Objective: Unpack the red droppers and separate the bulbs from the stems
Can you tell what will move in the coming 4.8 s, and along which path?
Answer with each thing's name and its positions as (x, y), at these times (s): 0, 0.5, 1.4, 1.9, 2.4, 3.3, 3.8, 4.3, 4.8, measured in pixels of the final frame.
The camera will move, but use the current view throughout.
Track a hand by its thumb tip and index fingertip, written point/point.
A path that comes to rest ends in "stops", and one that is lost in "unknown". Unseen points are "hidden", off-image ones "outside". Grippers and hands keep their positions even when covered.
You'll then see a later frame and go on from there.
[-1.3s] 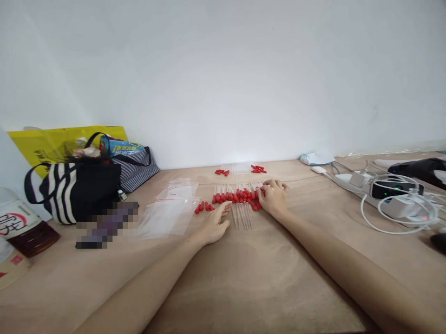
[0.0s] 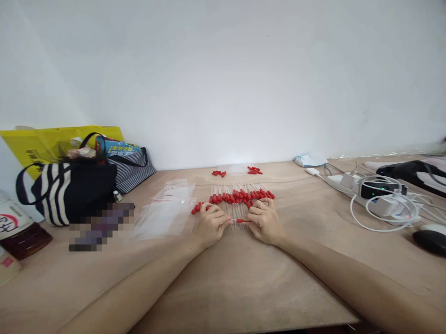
red dropper bulb: (240, 220) (249, 217) (256, 203) (257, 205) (257, 205) hidden hidden hidden hidden
clear dropper stem: (231, 221) (226, 218) (226, 213) (230, 218) (230, 218) hidden hidden hidden hidden
red dropper bulb: hidden hidden hidden (271, 193) (262, 185) (243, 219) (243, 221) (243, 223) (263, 203)
clear dropper stem: hidden hidden hidden hidden hidden (232, 220) (235, 222) (234, 223) (221, 205)
left hand: (231, 221)/(231, 223) (228, 218)/(227, 222) (231, 221)/(226, 207) (236, 235)/(229, 212) (235, 235)/(228, 210) (233, 220)/(236, 217) (235, 222)/(238, 223) (234, 223)/(236, 226) (217, 214)/(225, 203)
right hand: (244, 222)/(243, 223) (249, 217)/(249, 219) (258, 206)/(255, 205) (265, 191)/(268, 192) (265, 189)/(265, 190) (243, 223)/(241, 218) (243, 222)/(242, 222) (245, 225)/(246, 227) (265, 204)/(260, 200)

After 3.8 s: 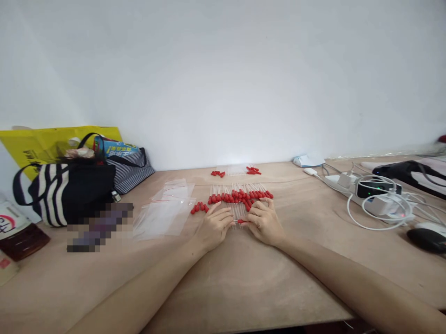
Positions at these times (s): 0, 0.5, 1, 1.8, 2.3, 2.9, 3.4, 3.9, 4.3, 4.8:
red dropper bulb: (241, 221) (242, 223) (262, 203) (260, 204) hidden hidden hidden hidden hidden hidden
clear dropper stem: (233, 222) (233, 223) (220, 205) (227, 214) (228, 217) hidden hidden hidden hidden hidden
red dropper bulb: hidden hidden hidden (267, 195) (264, 194) (249, 209) (242, 218) (239, 221) (239, 222) (261, 210)
clear dropper stem: hidden hidden hidden hidden hidden (233, 203) (231, 218) (232, 221) (232, 223) (218, 215)
left hand: (233, 222)/(237, 222) (233, 223)/(234, 226) (216, 214)/(223, 202) (228, 225)/(228, 207) (232, 232)/(229, 208) (228, 220)/(227, 200) (232, 220)/(234, 218) (233, 221)/(234, 223) (232, 223)/(234, 226) (220, 217)/(222, 219)
right hand: (242, 222)/(241, 222) (244, 224)/(244, 227) (263, 204)/(259, 200) (267, 200)/(265, 201) (261, 197)/(258, 194) (255, 212)/(250, 209) (250, 222)/(244, 218) (242, 222)/(240, 222) (243, 224)/(243, 226) (256, 213)/(253, 212)

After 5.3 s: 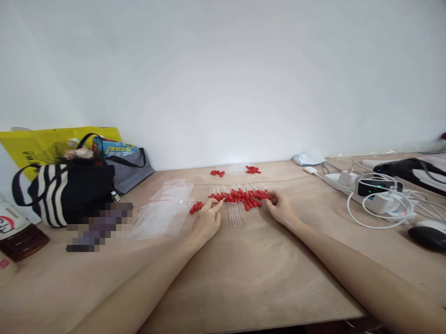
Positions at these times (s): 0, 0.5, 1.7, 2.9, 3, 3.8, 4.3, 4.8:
clear dropper stem: (219, 204) (225, 209) (225, 215) hidden hidden hidden hidden hidden
red dropper bulb: hidden hidden (263, 190) (244, 217) (243, 218) (249, 208) (253, 205) hidden
clear dropper stem: hidden hidden hidden (234, 216) (233, 219) (216, 202) (210, 204) (224, 212)
left hand: (215, 212)/(226, 201) (226, 211)/(226, 204) (223, 212)/(226, 210) (233, 218)/(234, 220) (233, 219)/(233, 221) (212, 207)/(218, 202) (207, 208)/(215, 206) (232, 216)/(233, 207)
right hand: (268, 201)/(265, 197) (264, 203)/(263, 203) (257, 190)/(261, 195) (242, 220)/(241, 217) (242, 220)/(241, 218) (255, 210)/(247, 206) (254, 204)/(255, 204) (258, 199)/(262, 200)

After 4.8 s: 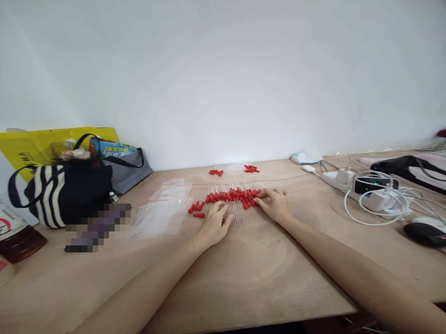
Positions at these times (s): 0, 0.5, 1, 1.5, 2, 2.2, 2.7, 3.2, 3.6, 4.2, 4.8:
clear dropper stem: (222, 212) (221, 214) (210, 218) (220, 217) (226, 218) hidden hidden hidden hidden hidden hidden
red dropper bulb: hidden hidden (275, 191) (268, 193) (262, 190) (262, 198) (248, 207) (240, 215) (239, 218) (239, 220) (267, 198)
clear dropper stem: hidden hidden hidden hidden hidden hidden (235, 203) (229, 216) (229, 219) (229, 220) (217, 205)
left hand: (230, 215)/(231, 207) (224, 217)/(226, 209) (201, 210)/(207, 208) (214, 215)/(211, 214) (225, 219)/(224, 213) (232, 231)/(227, 210) (226, 221)/(219, 203) (228, 218)/(228, 218) (227, 218)/(227, 221) (222, 217)/(222, 221) (212, 213)/(223, 205)
right hand: (256, 198)/(260, 199) (261, 194)/(260, 199) (271, 190)/(273, 193) (267, 189)/(271, 197) (265, 190)/(266, 197) (258, 198)/(259, 203) (252, 207)/(254, 209) (240, 220)/(243, 216) (236, 222)/(241, 220) (244, 220)/(247, 223) (266, 198)/(265, 194)

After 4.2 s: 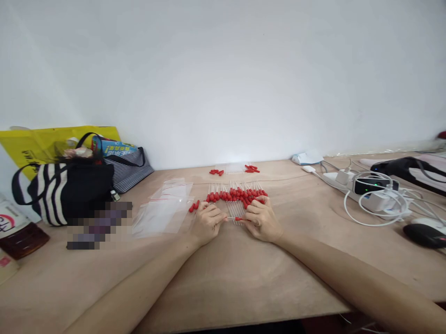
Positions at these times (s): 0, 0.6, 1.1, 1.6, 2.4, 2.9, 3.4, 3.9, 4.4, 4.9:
red dropper bulb: (239, 219) (267, 198) (263, 199) hidden hidden hidden hidden hidden hidden hidden
clear dropper stem: (229, 219) (217, 204) (225, 211) (224, 213) hidden hidden hidden hidden hidden hidden
red dropper bulb: hidden hidden hidden hidden (266, 193) (269, 188) (247, 212) (241, 218) (270, 206) (267, 196)
clear dropper stem: hidden hidden hidden hidden hidden (265, 176) (232, 212) (231, 219) (208, 211) (208, 206)
left hand: (223, 216)/(223, 220) (213, 212)/(224, 204) (229, 217)/(230, 209) (214, 219)/(212, 216) (222, 217)/(224, 212) (221, 215)/(221, 207) (226, 216)/(224, 202) (229, 219)/(228, 221) (211, 212)/(212, 216) (206, 214)/(217, 206)
right hand: (244, 219)/(247, 222) (267, 197)/(266, 194) (262, 201)/(261, 203) (270, 191)/(269, 192) (265, 191)/(267, 197) (270, 185)/(269, 191) (246, 214)/(248, 215) (238, 222)/(241, 218) (259, 207)/(259, 210) (269, 198)/(269, 197)

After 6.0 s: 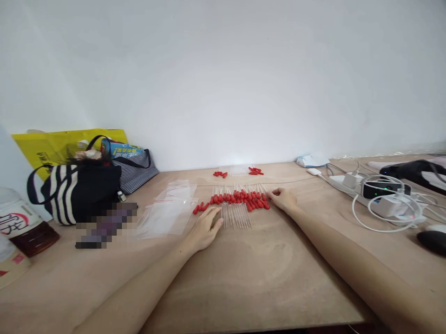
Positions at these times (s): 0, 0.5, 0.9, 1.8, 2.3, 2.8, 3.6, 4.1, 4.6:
red dropper bulb: (272, 193) (275, 187) (243, 217) (257, 212) (264, 201) (258, 202) hidden hidden hidden
clear dropper stem: hidden (272, 174) (234, 217) (217, 216) (213, 207) (219, 215) stops
left hand: (221, 219)/(225, 210) (223, 219)/(225, 207) (230, 220)/(235, 209) (220, 218)/(223, 219) (210, 215)/(219, 203) (219, 217)/(224, 211) (193, 206)/(196, 203) (199, 209)/(202, 207) (201, 209)/(203, 207)
right hand: (268, 193)/(272, 197) (276, 186)/(273, 193) (246, 217)/(244, 214) (256, 214)/(254, 213) (264, 201)/(264, 200) (257, 200)/(258, 200) (271, 200)/(272, 203) (263, 193)/(266, 197) unknown

